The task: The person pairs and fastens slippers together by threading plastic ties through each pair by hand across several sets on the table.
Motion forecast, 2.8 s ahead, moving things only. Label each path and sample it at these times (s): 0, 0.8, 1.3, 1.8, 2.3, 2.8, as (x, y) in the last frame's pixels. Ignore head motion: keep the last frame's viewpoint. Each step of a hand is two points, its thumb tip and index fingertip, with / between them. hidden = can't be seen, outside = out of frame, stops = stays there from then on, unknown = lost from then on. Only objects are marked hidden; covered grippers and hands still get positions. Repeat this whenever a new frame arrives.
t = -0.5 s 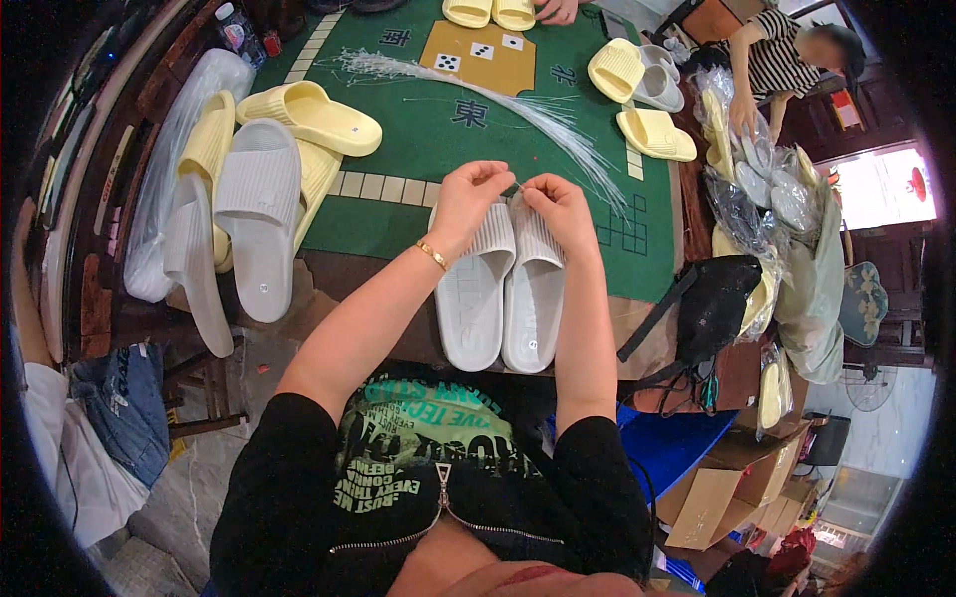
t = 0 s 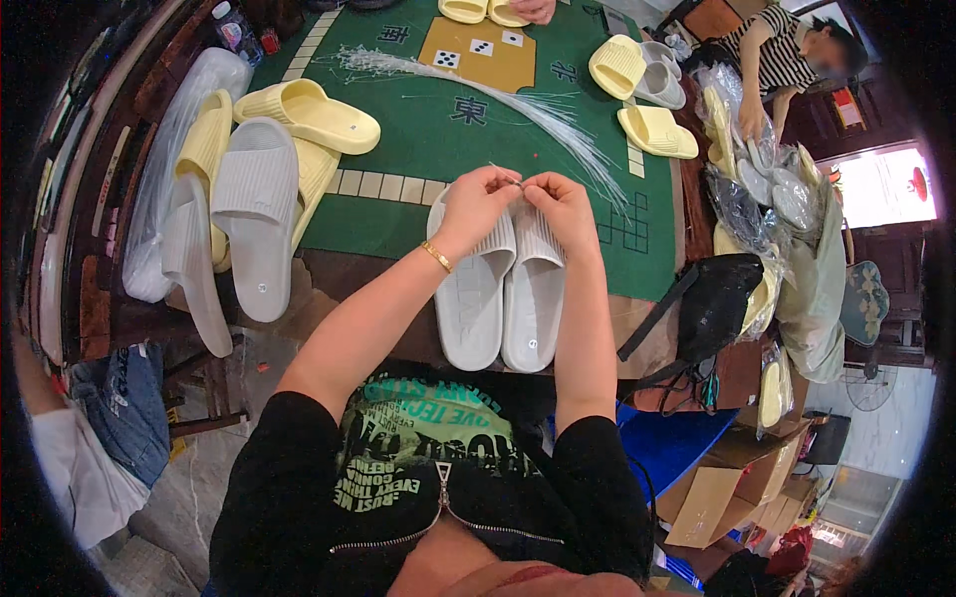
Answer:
left hand: (515, 192)/(517, 184) (504, 176)/(508, 172) (506, 176)/(511, 176) (512, 182)/(515, 180) (512, 185)/(514, 184) (500, 174)/(501, 172)
right hand: (528, 190)/(525, 188) (532, 187)/(528, 193) (527, 187)/(525, 189) (527, 187)/(525, 192) (533, 182)/(531, 187) (547, 175)/(543, 181)

